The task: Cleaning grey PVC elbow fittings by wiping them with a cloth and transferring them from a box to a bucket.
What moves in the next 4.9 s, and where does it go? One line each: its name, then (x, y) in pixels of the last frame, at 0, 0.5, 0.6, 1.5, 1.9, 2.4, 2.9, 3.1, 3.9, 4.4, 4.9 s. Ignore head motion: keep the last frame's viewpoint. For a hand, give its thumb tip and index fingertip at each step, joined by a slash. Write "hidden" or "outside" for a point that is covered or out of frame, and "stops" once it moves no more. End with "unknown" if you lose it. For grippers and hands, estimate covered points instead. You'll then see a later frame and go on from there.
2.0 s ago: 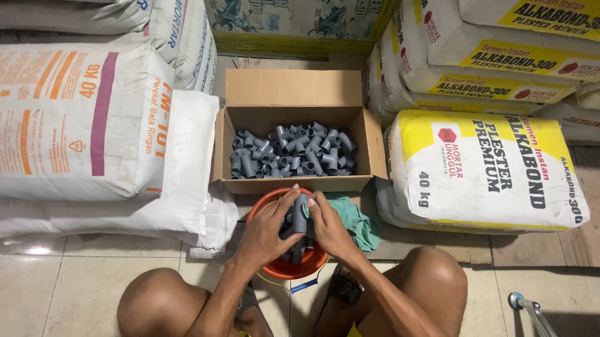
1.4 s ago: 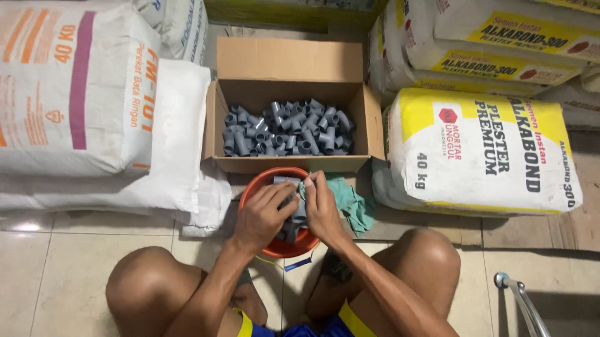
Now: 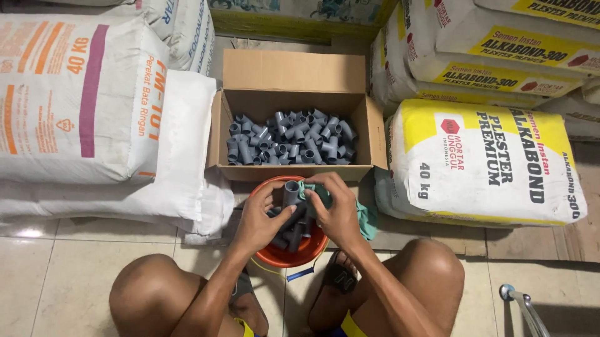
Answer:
green cloth: (361, 217) (316, 202) (319, 202) (310, 200) (305, 195) (317, 202) (347, 206) (352, 208) (359, 213) (354, 208) (355, 209)
grey PVC tee fitting: (292, 196) (293, 190) (292, 187) (278, 202) (274, 206) (283, 210) (282, 206) (277, 204) (288, 191) (286, 192) (285, 195)
left hand: (294, 208)/(288, 186) (295, 203)/(289, 183) (293, 200)/(285, 181) (289, 196)/(290, 203) (297, 202)/(294, 198) (300, 214)/(299, 211) (288, 204)/(293, 198) (290, 202)/(291, 196) (290, 200)/(283, 184) (286, 202)/(279, 184) (291, 203)/(284, 185)
right hand: (306, 190)/(305, 181) (308, 190)/(305, 178) (319, 181)/(317, 168) (302, 190)/(307, 171) (302, 197)/(302, 178) (327, 186)/(320, 188) (303, 208)/(297, 188) (301, 207)/(298, 197) (303, 203)/(306, 188) (303, 207)/(295, 193) (304, 202)/(299, 194)

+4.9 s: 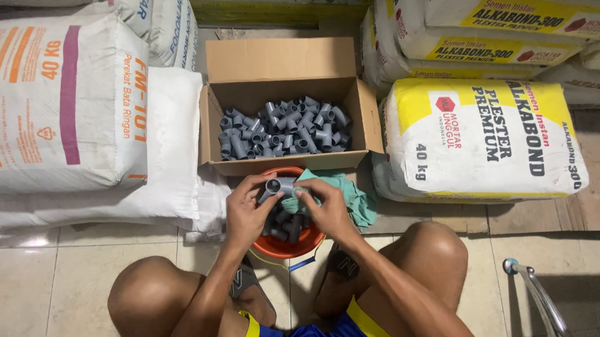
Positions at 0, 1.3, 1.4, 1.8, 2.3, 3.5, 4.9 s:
grey PVC tee fitting: (278, 188) (274, 191) (280, 193) (275, 189) (278, 188) (274, 177) (266, 177)
left hand: (285, 196)/(277, 178) (274, 200)/(279, 178) (271, 199)/(278, 184) (277, 197)/(273, 180) (260, 194)/(276, 179) (279, 184)/(267, 166) (290, 188)/(262, 168)

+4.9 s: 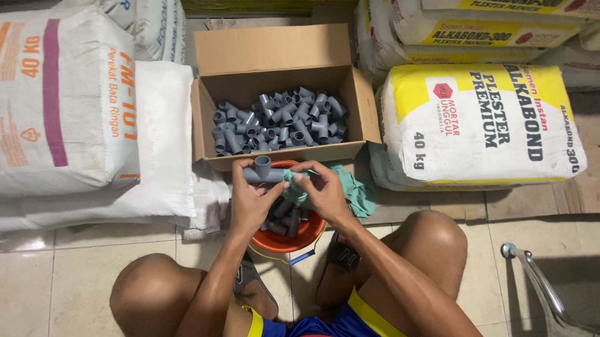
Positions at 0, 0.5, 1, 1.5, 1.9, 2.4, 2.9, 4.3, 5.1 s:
green cloth: (352, 192) (359, 193) (358, 195) (357, 199) (351, 193) (351, 192) (354, 192) (363, 198) (324, 164)
grey PVC tee fitting: (263, 172) (261, 175) (267, 173) (271, 177) (268, 179) (272, 181) (279, 191) (284, 183) (263, 174)
left hand: (289, 182)/(259, 162) (289, 187)/(258, 168) (288, 184)/(261, 164) (281, 186)/(267, 168) (276, 187)/(268, 175) (279, 191)/(268, 178) (282, 197)/(275, 189) (279, 192)/(275, 183) (264, 176)/(251, 166)
right hand: (296, 179)/(293, 173) (292, 183)/(296, 176) (294, 185)/(298, 173) (298, 188)/(293, 178) (287, 200)/(289, 183) (296, 192)/(294, 183) (297, 192)/(295, 181) (308, 186)/(305, 180) (333, 160)/(326, 144)

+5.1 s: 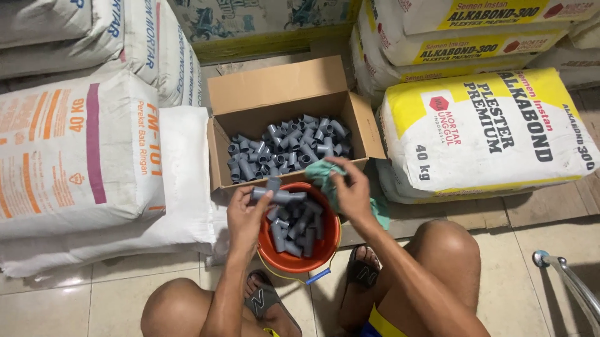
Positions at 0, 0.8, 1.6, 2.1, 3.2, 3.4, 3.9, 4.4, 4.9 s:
green cloth: (325, 178) (361, 205) (366, 205) (363, 202) (369, 209) (325, 209) (328, 190) (366, 178) (357, 177)
grey PVC tee fitting: (272, 192) (280, 196) (282, 197) (282, 200) (294, 204) (294, 209) (284, 197) (286, 207) (282, 207)
left hand: (272, 194)/(261, 186) (279, 198)/(269, 193) (282, 201)/(271, 195) (286, 206)/(273, 198) (281, 217)/(292, 199) (278, 216)/(292, 204) (276, 213)/(281, 195) (281, 218)/(281, 206) (277, 217)/(273, 196)
right hand: (333, 174)/(325, 160) (300, 207)/(299, 198) (306, 199)/(310, 180) (305, 206)/(299, 199) (318, 204)/(309, 196) (316, 214)/(312, 207) (330, 187)/(329, 177) (385, 147)/(387, 141) (368, 152)/(370, 145)

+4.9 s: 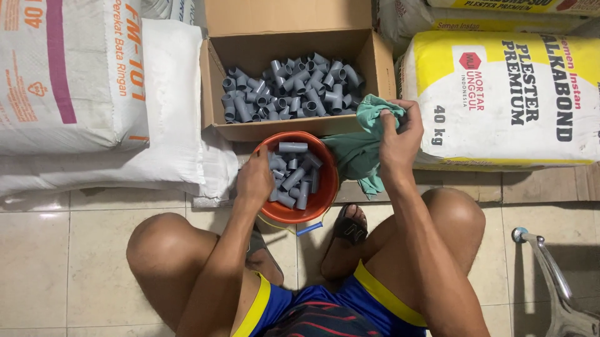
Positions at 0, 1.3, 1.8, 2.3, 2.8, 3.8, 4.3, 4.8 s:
green cloth: (366, 140) (362, 141) (361, 140) (358, 139) (387, 130) (367, 99) (367, 108) (361, 153)
grey PVC tee fitting: hidden hidden hidden hidden hidden (282, 65) (287, 59) (337, 126)
left hand: (266, 174)/(264, 150) (274, 176)/(267, 163) (272, 173)/(263, 156) (277, 181)/(270, 157) (281, 149)/(270, 127) (288, 74)/(275, 61) (295, 69)/(283, 57) (340, 142)/(341, 117)
right hand: (384, 112)/(387, 104) (376, 116)/(376, 109) (374, 117)/(375, 109) (371, 118)/(371, 107) (418, 99)/(425, 90) (386, 90)/(389, 80) (383, 93)/(386, 76) (351, 139)/(353, 129)

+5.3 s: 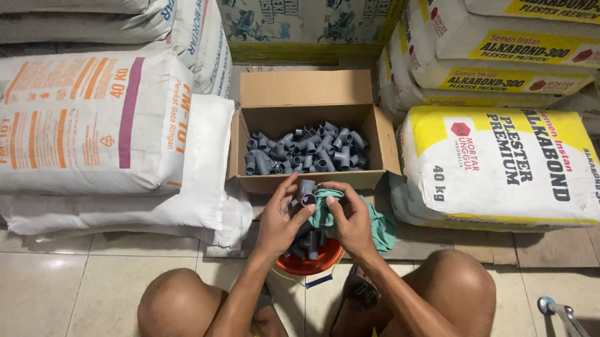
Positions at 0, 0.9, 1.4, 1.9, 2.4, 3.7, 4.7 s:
green cloth: (330, 210) (333, 225) (325, 217) (316, 209) (323, 217) (318, 224) (325, 219)
grey PVC tee fitting: (307, 194) (297, 214) (299, 211) (288, 207) (299, 201) (294, 221) (299, 212)
left hand: (315, 209)/(298, 176) (308, 231)/(291, 195) (309, 230)/(293, 194) (297, 224)/(282, 189) (306, 226)/(295, 183) (304, 238)/(305, 199) (305, 233)/(297, 191)
right hand: (331, 199)/(322, 186) (316, 233)/(313, 213) (319, 219)/(308, 203) (304, 207)/(296, 193) (322, 217)/(313, 205) (322, 231)/(302, 215) (319, 221)/(314, 212)

